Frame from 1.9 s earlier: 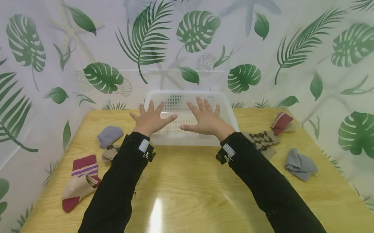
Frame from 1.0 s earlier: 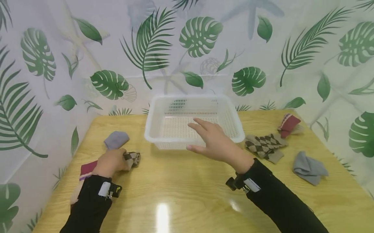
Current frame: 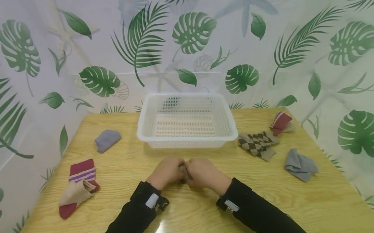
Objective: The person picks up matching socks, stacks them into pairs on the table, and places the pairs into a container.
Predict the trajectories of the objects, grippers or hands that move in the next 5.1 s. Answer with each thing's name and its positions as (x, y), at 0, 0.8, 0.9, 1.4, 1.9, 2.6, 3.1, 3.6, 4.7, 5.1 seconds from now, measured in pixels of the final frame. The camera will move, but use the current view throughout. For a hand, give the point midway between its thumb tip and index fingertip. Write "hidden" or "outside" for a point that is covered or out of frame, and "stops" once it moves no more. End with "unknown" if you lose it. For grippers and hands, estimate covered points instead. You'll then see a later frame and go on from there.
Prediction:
brown argyle sock: (184, 172) (187, 172) (187, 172) (187, 172) (186, 168) (184, 165) (186, 165) (186, 164) (188, 172) (189, 171)
left hand: (192, 167) (177, 159) (178, 156) (178, 169) (164, 163) (164, 174) (159, 173) (153, 162) (176, 163) (177, 163)
right hand: (195, 171) (216, 164) (214, 162) (210, 163) (221, 160) (216, 168) (230, 171) (233, 156) (211, 175) (214, 173)

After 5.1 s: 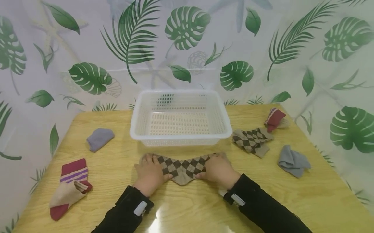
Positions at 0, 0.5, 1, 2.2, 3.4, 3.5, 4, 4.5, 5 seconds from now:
brown argyle sock: (252, 140) (250, 140) (246, 143) (194, 174) (190, 156) (188, 157) (182, 168) stops
left hand: (171, 162) (166, 159) (166, 160) (185, 176) (160, 144) (157, 145) (155, 152) (157, 151) (170, 156)
right hand: (209, 171) (264, 134) (262, 142) (214, 167) (243, 146) (241, 145) (226, 150) (224, 153) (218, 153)

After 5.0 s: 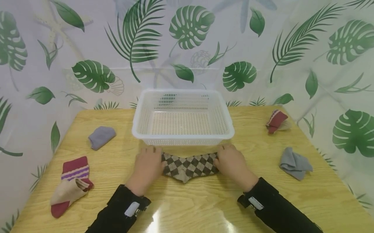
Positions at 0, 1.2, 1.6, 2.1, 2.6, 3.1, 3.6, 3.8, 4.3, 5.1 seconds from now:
brown argyle sock: (186, 167) (187, 167) (187, 166) (187, 168) (184, 130) (182, 123) (183, 128) stops
left hand: (172, 155) (178, 156) (160, 151) (158, 158) (151, 122) (162, 108) (165, 116) (171, 120) (184, 134) (178, 118)
right hand: (220, 154) (216, 157) (231, 159) (230, 155) (230, 121) (215, 113) (213, 121) (207, 124) (192, 135) (200, 115)

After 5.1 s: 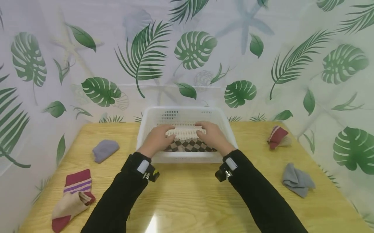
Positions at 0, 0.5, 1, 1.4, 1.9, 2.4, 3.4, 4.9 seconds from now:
gray-blue sock: (297, 180) (297, 180) (258, 180) (231, 181) (205, 185) (206, 183) (195, 180) (196, 192)
left hand: (180, 131) (119, 149) (133, 155) (160, 168) (193, 174) (198, 183) (173, 167) unknown
right hand: (202, 129) (269, 148) unknown

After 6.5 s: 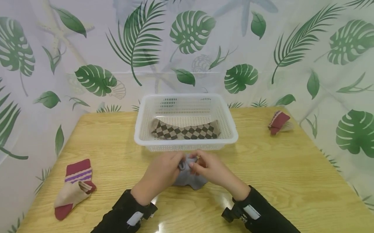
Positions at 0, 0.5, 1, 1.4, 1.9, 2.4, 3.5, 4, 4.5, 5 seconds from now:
gray-blue sock: (187, 164) (185, 166) (187, 158) (176, 165) (182, 169) (191, 161) (185, 170) stops
left hand: (187, 158) (189, 161) (195, 158) (178, 145) (194, 155) (191, 163) (168, 158) (183, 166) stops
right hand: (194, 158) (196, 162) (198, 157) (202, 159) (193, 153) (206, 145) (216, 164) (206, 163) (202, 168) (203, 168)

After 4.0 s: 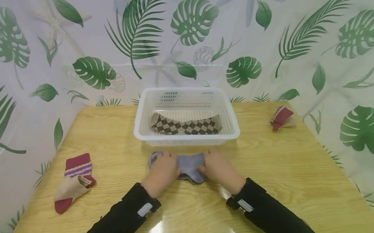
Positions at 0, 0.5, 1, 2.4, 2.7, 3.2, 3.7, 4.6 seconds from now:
gray-blue sock: (188, 165) (187, 166) (187, 166) (187, 164) (188, 147) (187, 121) (185, 127) (184, 127)
left hand: (183, 161) (187, 161) (186, 160) (166, 154) (164, 137) (168, 103) (169, 117) (187, 132)
right hand: (207, 158) (203, 164) (205, 164) (217, 150) (224, 141) (213, 116) (213, 124) (195, 133)

